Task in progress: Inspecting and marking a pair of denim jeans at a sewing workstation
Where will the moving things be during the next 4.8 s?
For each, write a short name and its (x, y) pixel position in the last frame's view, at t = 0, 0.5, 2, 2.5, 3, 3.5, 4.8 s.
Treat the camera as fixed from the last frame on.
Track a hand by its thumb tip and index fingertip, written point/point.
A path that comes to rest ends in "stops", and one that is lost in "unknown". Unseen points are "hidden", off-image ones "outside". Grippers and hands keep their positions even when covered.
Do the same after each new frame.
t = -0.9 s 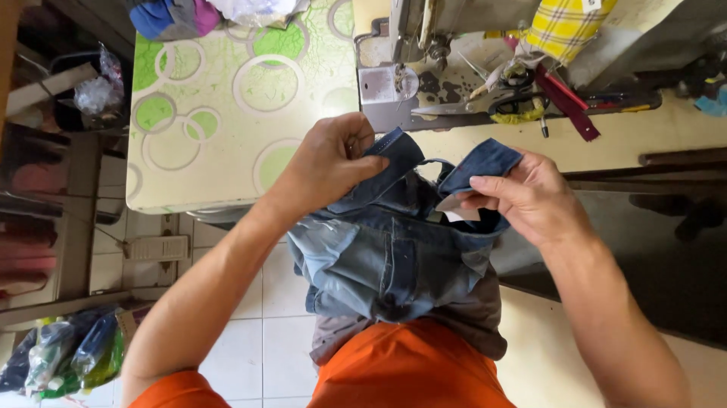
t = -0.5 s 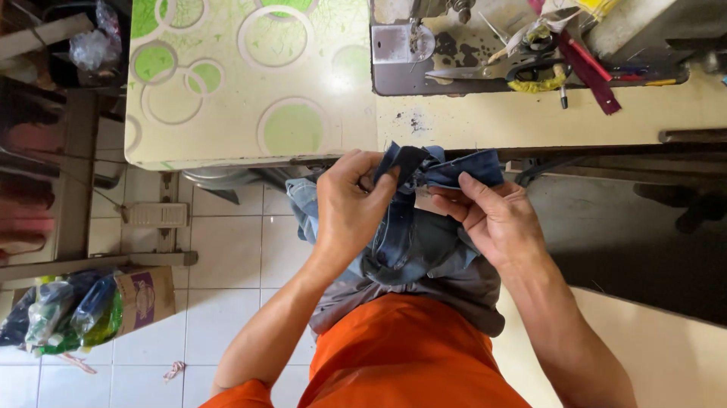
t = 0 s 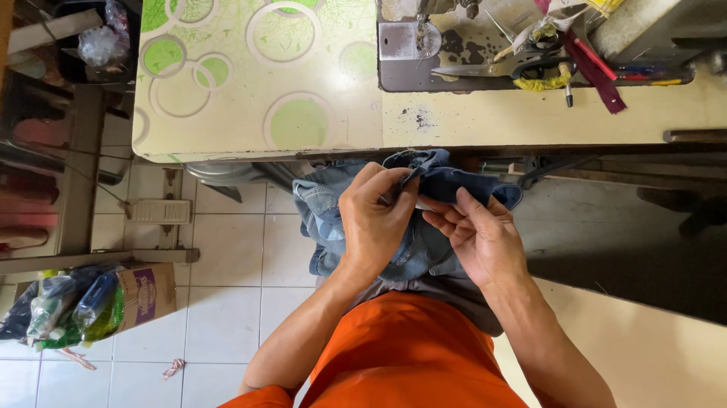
blue denim jeans: (409, 215) (411, 214) (419, 211) (411, 204) (406, 197) stops
left hand: (411, 182)/(414, 175) (417, 190)/(427, 173) (432, 208)/(440, 202) (433, 225)/(443, 220) (427, 229)/(432, 231) (431, 223)/(437, 230) (432, 222)/(438, 229)
right hand: (460, 193)/(454, 192) (460, 195)/(453, 201) (455, 209)/(457, 199) (465, 219)/(466, 208) (460, 228)/(461, 217) (454, 230)/(456, 221) (452, 238)/(450, 230)

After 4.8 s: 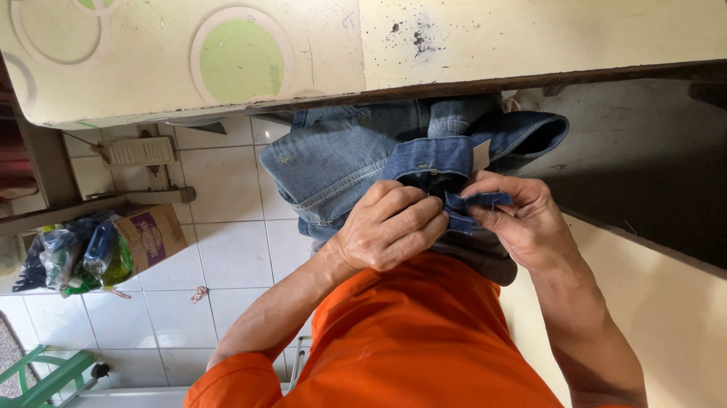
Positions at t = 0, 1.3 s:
left hand: (437, 225)/(446, 223) (457, 192)/(472, 170)

